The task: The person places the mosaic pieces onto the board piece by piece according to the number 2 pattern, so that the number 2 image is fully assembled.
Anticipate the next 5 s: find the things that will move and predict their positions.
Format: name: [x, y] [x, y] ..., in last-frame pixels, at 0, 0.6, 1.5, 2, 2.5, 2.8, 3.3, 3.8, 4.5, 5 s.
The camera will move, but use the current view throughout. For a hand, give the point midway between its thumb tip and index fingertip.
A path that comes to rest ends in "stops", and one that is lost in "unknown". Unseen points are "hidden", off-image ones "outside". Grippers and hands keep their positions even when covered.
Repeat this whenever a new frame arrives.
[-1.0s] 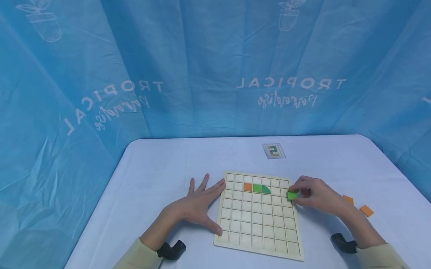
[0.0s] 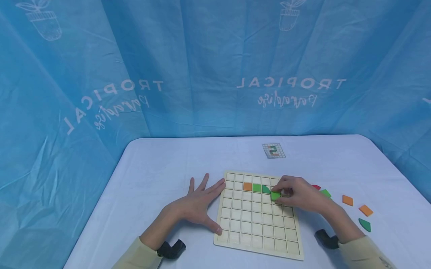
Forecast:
light green square tile: [275, 196] [269, 197] stops
right hand: [268, 196] [261, 197] [260, 199] [263, 198] [270, 199] [274, 198] [282, 199] [294, 202] [314, 200] [327, 205]

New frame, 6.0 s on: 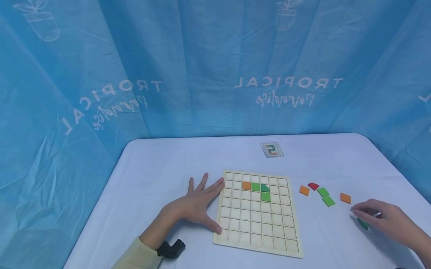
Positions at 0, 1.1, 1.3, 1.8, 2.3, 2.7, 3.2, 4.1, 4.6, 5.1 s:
dark green quarter-circle tile: [364, 223] [365, 226] [364, 225] [361, 222] [358, 223] [352, 222] [347, 217] [346, 218] [341, 216] [334, 211]
right hand: [345, 209] [356, 223] [356, 224] [354, 221] [350, 221] [346, 220] [340, 215] [335, 220] [331, 218] [322, 213]

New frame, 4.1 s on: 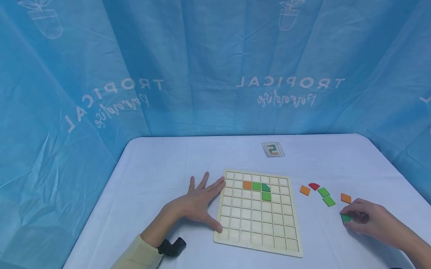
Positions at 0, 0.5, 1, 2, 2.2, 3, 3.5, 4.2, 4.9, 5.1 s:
dark green quarter-circle tile: [346, 218] [342, 216] [335, 211] [309, 202] [305, 202] [292, 200] [285, 199] [272, 200] [267, 205] [266, 206]
right hand: [335, 220] [331, 218] [323, 213] [300, 203] [296, 203] [283, 201] [276, 200] [263, 202] [259, 206] [259, 206]

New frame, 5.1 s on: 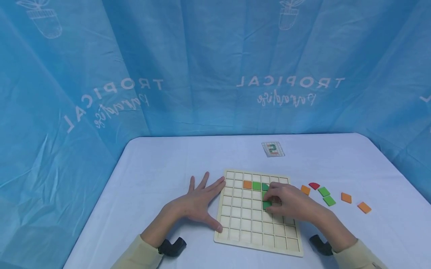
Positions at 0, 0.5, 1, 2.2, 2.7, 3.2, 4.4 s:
right hand: [259, 206] [260, 205] [272, 201] [300, 198] [310, 198] [319, 196] [320, 201]

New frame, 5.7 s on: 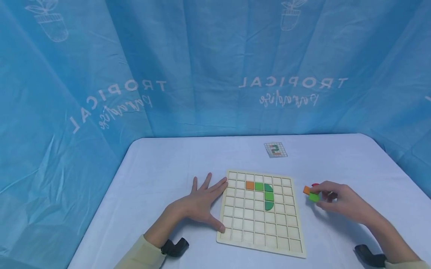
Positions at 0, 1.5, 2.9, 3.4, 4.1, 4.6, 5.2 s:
light green square tile: [314, 197] [281, 196] [261, 202] [260, 204] stops
right hand: [306, 197] [274, 197] [254, 202] [252, 204] [252, 205] [257, 202] [272, 195]

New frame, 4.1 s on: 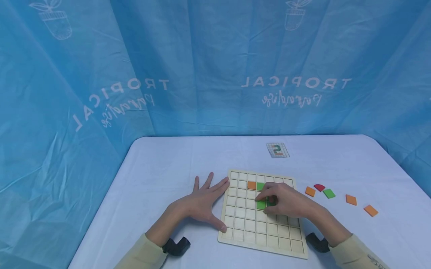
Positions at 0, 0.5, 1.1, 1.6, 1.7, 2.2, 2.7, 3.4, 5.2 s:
red quarter-circle tile: [319, 187] [319, 187] [319, 187] [319, 187] [319, 187] [319, 187] [319, 187] [320, 187] [299, 186]
right hand: [254, 205] [259, 202] [274, 196] [284, 194] [286, 194] [295, 192] [307, 189] [313, 187] [294, 186]

